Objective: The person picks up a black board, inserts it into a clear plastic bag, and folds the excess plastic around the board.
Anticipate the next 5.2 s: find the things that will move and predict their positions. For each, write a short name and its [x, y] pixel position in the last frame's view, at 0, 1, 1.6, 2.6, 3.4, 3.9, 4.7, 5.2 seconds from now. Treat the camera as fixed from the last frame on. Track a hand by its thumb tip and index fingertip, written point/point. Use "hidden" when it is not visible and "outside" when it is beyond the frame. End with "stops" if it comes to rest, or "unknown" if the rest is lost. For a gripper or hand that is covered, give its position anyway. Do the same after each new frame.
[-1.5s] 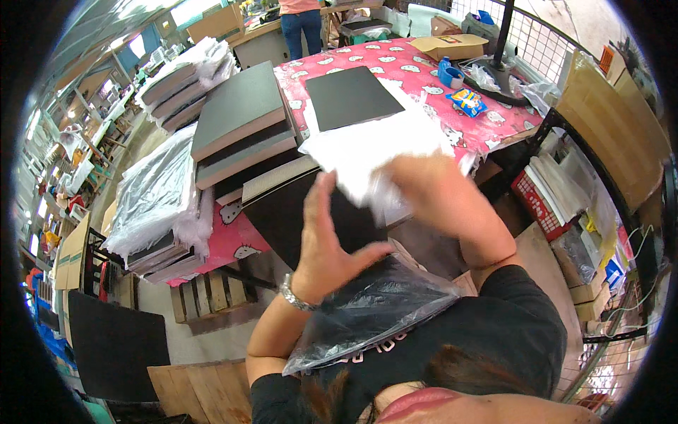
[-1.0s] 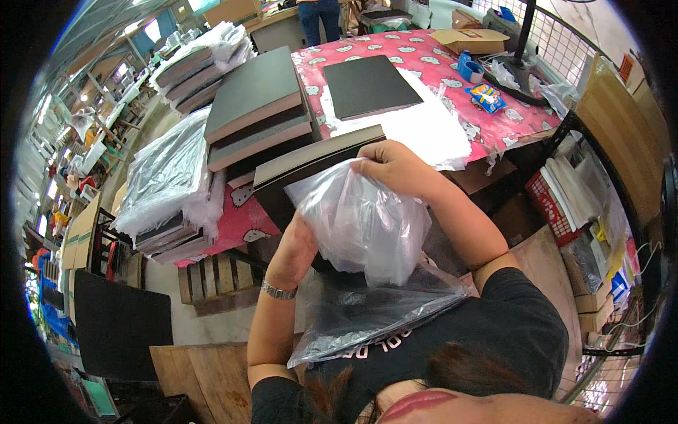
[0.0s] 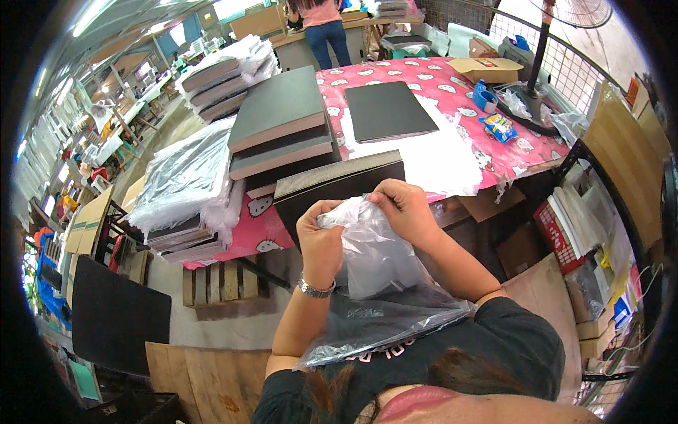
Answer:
black board with white back: [295, 210] [295, 210] [295, 210] [295, 210] [349, 234] [360, 268] [380, 321] [377, 316]
clear plastic bag: [371, 246] [357, 265] [345, 287] [374, 271] [342, 247] [361, 274] [386, 333] [382, 325]
clear plastic bag: hidden hidden hidden hidden hidden hidden [284, 310] [324, 266]
left hand: [352, 213]/[346, 214] [349, 235]/[343, 222] [300, 260]/[320, 266] [322, 313]/[326, 306] [266, 219]/[270, 218] [284, 270]/[286, 273] [250, 277]/[244, 272] [335, 255]/[332, 216]
right hand: [372, 195]/[378, 197] [360, 203]/[359, 198] [389, 279]/[380, 278] [443, 214]/[433, 209] [414, 183]/[404, 155] [436, 228]/[425, 221] [406, 290]/[395, 287] [359, 236]/[347, 213]

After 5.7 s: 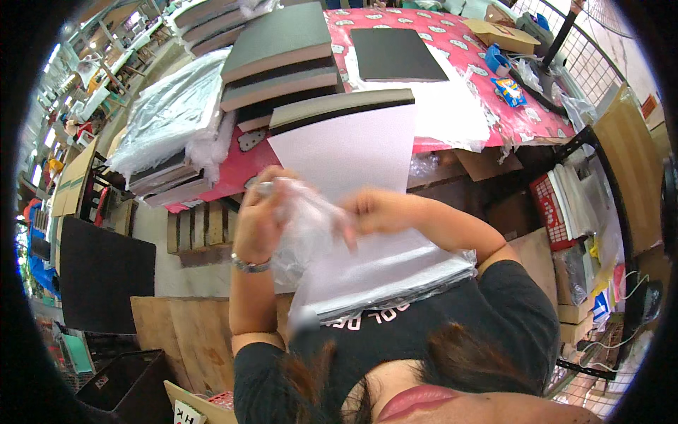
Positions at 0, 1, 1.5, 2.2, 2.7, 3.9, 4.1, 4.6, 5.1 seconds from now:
black board with white back: [355, 154] [355, 154] [353, 176] [363, 192] [370, 240] [393, 263] stops
clear plastic bag: [305, 223] [351, 214] [361, 162] [368, 188] [373, 243] [395, 271] stops
clear plastic bag: hidden hidden hidden hidden hidden [347, 178] [347, 171] [372, 213] [338, 219]
left hand: [285, 188]/[295, 188] [272, 246]/[288, 243] [264, 161]/[260, 156] [257, 209]/[270, 197] [306, 234]/[309, 233] [343, 169]/[338, 170] [346, 167]/[335, 166] [321, 211]/[334, 216] [274, 241]/[298, 223]
right hand: [352, 215]/[346, 217] [416, 187]/[398, 176] [422, 134]/[416, 101] [438, 171]/[430, 158] [411, 209]/[407, 206] [360, 154]/[362, 156] [364, 142]/[368, 145] [422, 184]/[408, 182] [415, 211]/[405, 211]

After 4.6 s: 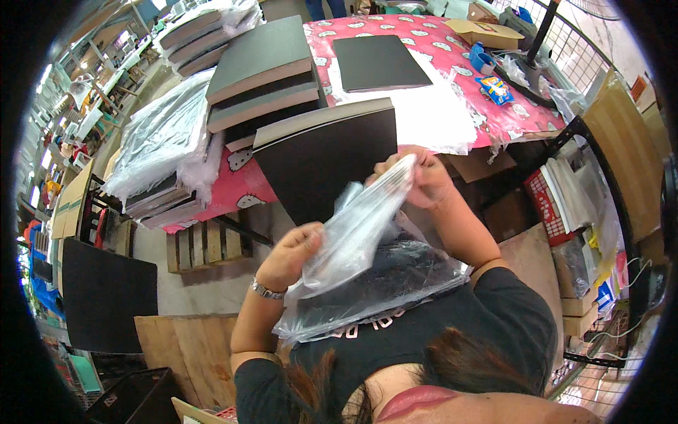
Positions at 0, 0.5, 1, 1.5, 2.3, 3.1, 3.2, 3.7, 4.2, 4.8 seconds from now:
black board with white back: [323, 164] [323, 164] [323, 164] [348, 196] [359, 248] [366, 280] [365, 271] stops
clear plastic bag: [355, 228] [323, 234] [361, 225] [352, 194] [352, 261] [371, 288] [371, 279] stops
clear plastic bag: hidden hidden hidden hidden hidden [276, 254] [287, 258] [310, 221] [312, 236] [383, 230]
left hand: [311, 226]/[324, 230] [266, 257]/[289, 239] [290, 261]/[304, 248] [268, 204]/[270, 192] [280, 263]/[285, 271] [246, 235]/[253, 215] [270, 225]/[282, 202] [298, 192]/[292, 184] [286, 194]/[287, 192] [320, 277]/[325, 253]
right hand: [406, 195]/[392, 194] [403, 221]/[393, 222] [424, 168]/[409, 156] [426, 150]/[411, 116] [435, 222]/[427, 212] [365, 240]/[357, 229] [337, 225]/[323, 198] [321, 179]/[320, 173] [309, 202]/[303, 194] [431, 164]/[416, 165]

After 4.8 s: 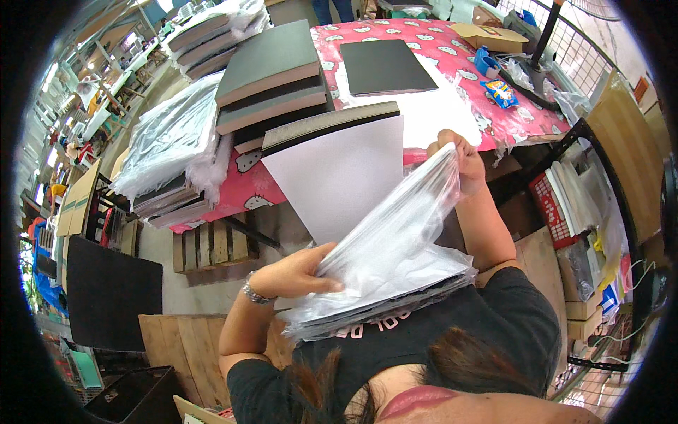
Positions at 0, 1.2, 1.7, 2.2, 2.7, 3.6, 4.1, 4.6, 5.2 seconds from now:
black board with white back: [339, 175] [352, 187] [368, 240] [378, 278] stops
clear plastic bag: [392, 228] [353, 156] [368, 240] [383, 285] stops
clear plastic bag: hidden hidden hidden hidden [415, 152] [356, 195] [352, 206] [353, 209] [354, 198]
left hand: [327, 276]/[333, 253] [267, 164]/[266, 158] [301, 243]/[304, 244] [266, 238]/[267, 235] [403, 222]/[381, 144] [316, 200]/[318, 185] [330, 176]/[334, 170] [347, 178]/[348, 183] [356, 176]/[346, 183]
right hand: [438, 167]/[424, 167] [419, 135]/[411, 121] [419, 210]/[412, 202] [432, 150]/[432, 138] [435, 163]/[417, 144] [394, 145]/[396, 163] [398, 177]/[386, 143] [361, 173]/[357, 165] [367, 140]/[374, 153]

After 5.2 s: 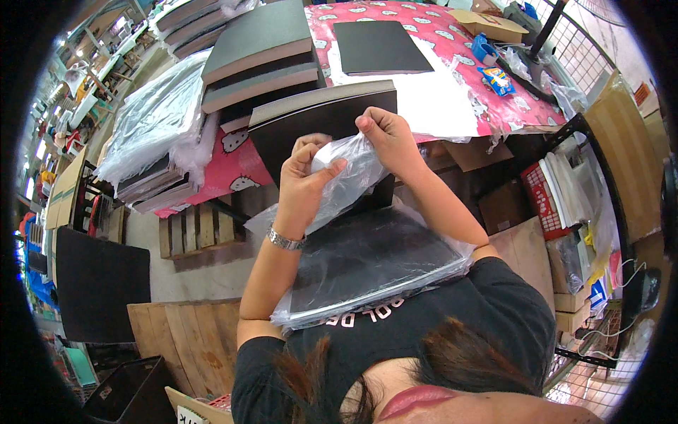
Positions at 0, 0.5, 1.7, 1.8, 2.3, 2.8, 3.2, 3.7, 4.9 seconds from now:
black board with white back: [312, 123] [312, 123] [312, 123] [312, 123] [312, 123] [338, 162] [364, 180] [357, 202] [373, 260]
clear plastic bag: [341, 180] [345, 175] [357, 214] [386, 205] [322, 241] [337, 168] [355, 178] [347, 205] [376, 267]
left hand: [344, 157]/[333, 164] [330, 153]/[313, 129] [304, 246]/[313, 247] [315, 267]/[325, 259] [255, 251]/[283, 239] [244, 164]/[244, 148] [265, 198]/[253, 167] [265, 202]/[266, 209] [300, 205]/[289, 149]
right hand: [355, 120]/[363, 133] [352, 140]/[354, 140] [429, 163]/[412, 157] [426, 145]/[409, 144] [406, 191]/[400, 189] [405, 117]/[393, 92] [425, 142]/[414, 129] [440, 177]/[427, 155] [345, 165]/[331, 143]

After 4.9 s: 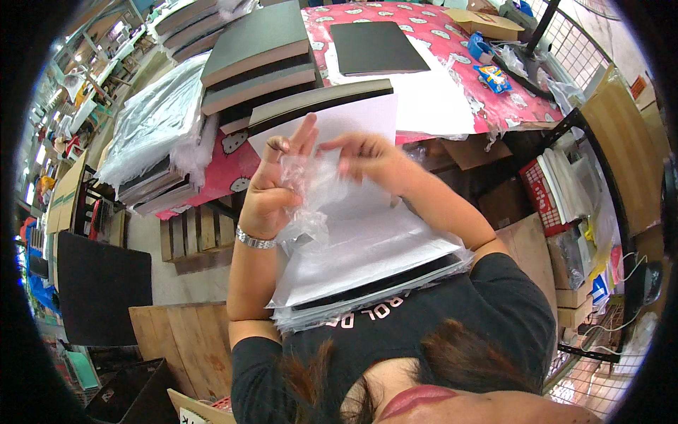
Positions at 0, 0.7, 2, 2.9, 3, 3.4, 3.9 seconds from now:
black board with white back: [344, 125] [344, 125] [344, 125] [362, 190] [359, 209] [372, 258] [372, 258]
clear plastic bag: [307, 201] [326, 194] [323, 221] [365, 201] [358, 212] [374, 264] [374, 264]
left hand: [300, 202]/[288, 147] [329, 166]/[316, 146] [248, 234]/[264, 218] [266, 208]/[271, 214] [281, 222]/[284, 227] [297, 236]/[297, 236] [290, 199]/[283, 189]
right hand: [344, 163]/[330, 141] [340, 136]/[342, 137] [408, 205]/[398, 200] [430, 168]/[422, 152] [424, 180]/[414, 169] [400, 177]/[400, 174] [409, 109]/[408, 102]

